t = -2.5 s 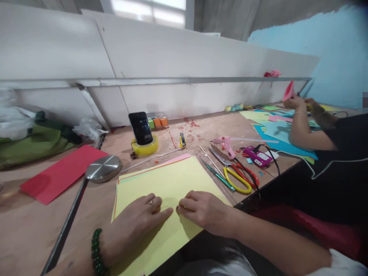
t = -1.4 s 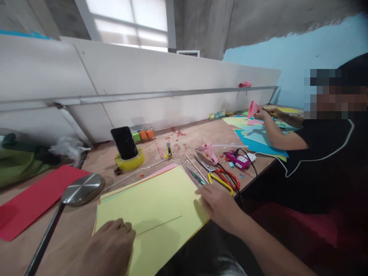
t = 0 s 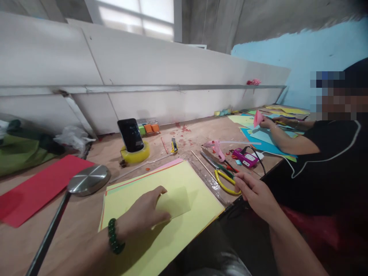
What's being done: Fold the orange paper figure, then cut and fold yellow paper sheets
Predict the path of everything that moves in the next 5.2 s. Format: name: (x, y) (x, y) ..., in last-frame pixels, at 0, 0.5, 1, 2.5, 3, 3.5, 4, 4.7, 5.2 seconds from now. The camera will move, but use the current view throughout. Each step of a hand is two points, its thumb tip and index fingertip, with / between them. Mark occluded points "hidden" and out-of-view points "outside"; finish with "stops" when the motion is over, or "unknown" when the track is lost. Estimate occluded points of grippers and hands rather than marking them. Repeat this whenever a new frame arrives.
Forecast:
green utility knife: (227, 169) (220, 185) (220, 207) (217, 218) (209, 222) (202, 226) (202, 230) (195, 236) (184, 243)
folded yellow paper: (170, 205) (171, 212) (174, 215) (175, 213) (175, 214) (175, 216) (173, 216) (174, 218) (174, 219)
left hand: (165, 212)/(166, 198) (169, 207)/(166, 208) (173, 208)/(170, 208) (179, 218)/(190, 202) unknown
right hand: (234, 177)/(232, 183) (227, 192)/(225, 189) (219, 209)/(215, 206) (221, 221)/(217, 220) (218, 225)/(212, 222) (211, 229)/(206, 227) (210, 232)/(205, 228) (204, 237)/(200, 233) (194, 244)/(189, 240)

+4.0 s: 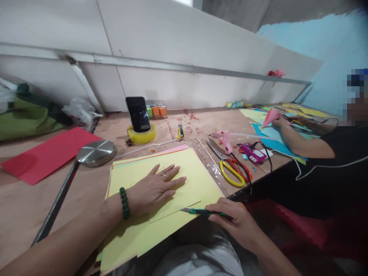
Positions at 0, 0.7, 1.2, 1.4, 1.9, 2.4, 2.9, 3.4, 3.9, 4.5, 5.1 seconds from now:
green utility knife: (204, 212) (196, 217) (182, 222) (175, 226) (220, 178) (208, 167) (223, 178) stops
folded yellow paper: (175, 197) (175, 199) (175, 200) (176, 199) (178, 198) (175, 200) (176, 204) (181, 204) (182, 175) (175, 171) (177, 170)
yellow paper piece: hidden hidden hidden hidden hidden (166, 179) (155, 175) hidden hidden hidden hidden
right hand: (210, 215)/(204, 211) (204, 219)/(199, 215) (194, 224)/(189, 219) (191, 227)/(186, 222) (225, 186)/(218, 178) (214, 179)/(210, 175) (186, 221)/(184, 198) (195, 200)/(191, 208) (190, 181)/(192, 159) (181, 175)/(183, 159) (184, 181)/(183, 160)

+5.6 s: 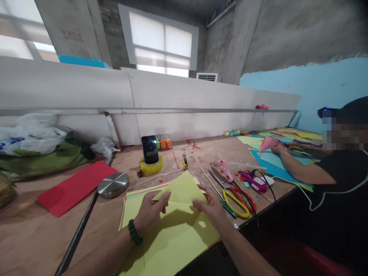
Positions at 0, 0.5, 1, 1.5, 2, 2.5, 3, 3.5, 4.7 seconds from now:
folded yellow paper: (181, 193) (182, 191) (179, 200) (167, 185) (159, 202) (164, 199) (172, 220) (185, 235) (182, 215)
left hand: (173, 191)/(165, 208) (167, 186)/(159, 203) (175, 217)/(166, 225) (167, 200)/(156, 209) (150, 192)/(164, 222) (158, 196)/(164, 210) (168, 218)/(168, 223) outside/(178, 229) (168, 219)/(160, 236)
right hand: (192, 200)/(194, 187) (195, 198)/(196, 188) (190, 209)/(189, 196) (209, 191)/(208, 189) (167, 190)/(165, 182) (177, 197)/(172, 202) (191, 222)/(176, 225) (195, 231)/(195, 225) (192, 209)/(196, 217)

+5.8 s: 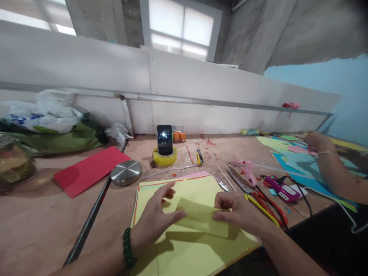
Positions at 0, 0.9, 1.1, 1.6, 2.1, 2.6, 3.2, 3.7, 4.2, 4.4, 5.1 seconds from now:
folded yellow paper: (201, 217) (196, 220) (197, 215) (201, 215) (199, 215) (203, 215) (196, 224) (194, 226) (197, 228) (191, 229) (196, 232)
left hand: (183, 211)/(178, 189) (182, 204)/(178, 215) (181, 203)/(179, 214) (183, 204)/(179, 214) (185, 207)/(179, 215) (184, 209)/(178, 217) (176, 216)/(174, 223) (174, 212)/(185, 206) (179, 234)/(191, 237) (173, 236)/(194, 245) (173, 241)/(191, 251)
right hand: (210, 216)/(221, 214) (208, 213)/(209, 201) (213, 206)/(216, 192) (219, 200)/(221, 188) (219, 200)/(222, 188) (219, 200)/(223, 188) (210, 206)/(211, 191) (210, 211)/(205, 198) (212, 210)/(203, 207) (206, 228)/(195, 241) (209, 248)/(209, 256)

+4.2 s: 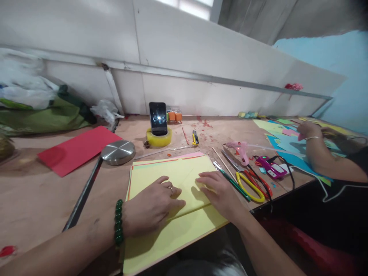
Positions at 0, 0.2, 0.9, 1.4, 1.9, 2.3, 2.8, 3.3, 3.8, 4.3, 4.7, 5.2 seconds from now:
folded yellow paper: (189, 201) (183, 202) (188, 204) (192, 200) (189, 204) (185, 209) (176, 204) (183, 205) (180, 205) (185, 204) (184, 207) (182, 208)
left hand: (172, 206)/(184, 209) (166, 208)/(186, 215) (166, 213)/(183, 219) (165, 218)/(188, 213) (171, 220)/(186, 213) (153, 226)/(171, 219) (148, 241)/(170, 224) (149, 237)/(169, 221) (157, 238)/(178, 218) (162, 221)/(169, 211) (171, 215)/(173, 196) (173, 215)/(180, 201)
right hand: (204, 186)/(195, 183) (197, 201)/(186, 211) (199, 216)/(199, 223) (215, 205)/(205, 212) (203, 215)/(194, 218) (206, 214)/(198, 221) (178, 214)/(183, 210) (200, 207)/(204, 208) (192, 204)/(196, 205) (209, 205)/(210, 209) (201, 202)/(198, 194) (189, 193)/(188, 195)

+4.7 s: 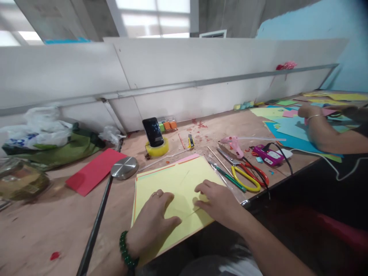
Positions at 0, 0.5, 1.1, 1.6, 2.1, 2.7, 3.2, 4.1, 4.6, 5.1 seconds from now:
folded yellow paper: (183, 206) (179, 208) (176, 204) (189, 216) (196, 217) (194, 198) (194, 198) (190, 198) (191, 195) (190, 194)
left hand: (172, 215)/(173, 198) (172, 214)/(178, 202) (168, 207)/(167, 181) (154, 224)/(186, 211) (176, 215)/(186, 220) (177, 207)/(172, 211) (174, 206)/(171, 208) (180, 193)/(177, 196) stops
right hand: (198, 200)/(194, 193) (185, 194)/(183, 196) (193, 200)/(191, 207) (204, 206)/(199, 204) (211, 218)/(202, 211) (210, 192)/(209, 186) (203, 198)/(206, 185) (200, 192)/(201, 181) (202, 184)/(206, 173) (204, 181)/(208, 170)

